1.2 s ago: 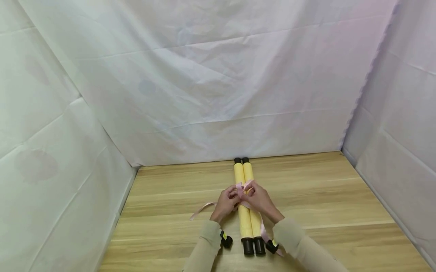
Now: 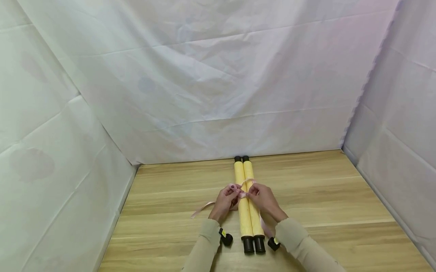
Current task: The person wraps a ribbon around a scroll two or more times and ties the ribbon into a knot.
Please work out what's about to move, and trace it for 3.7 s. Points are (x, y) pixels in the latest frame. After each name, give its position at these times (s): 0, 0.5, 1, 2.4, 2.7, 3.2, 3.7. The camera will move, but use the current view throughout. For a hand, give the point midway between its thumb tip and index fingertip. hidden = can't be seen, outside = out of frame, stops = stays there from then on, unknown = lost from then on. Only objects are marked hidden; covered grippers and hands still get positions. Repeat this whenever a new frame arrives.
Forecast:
right hand: (248, 197) (248, 193) (249, 187) (247, 187) stops

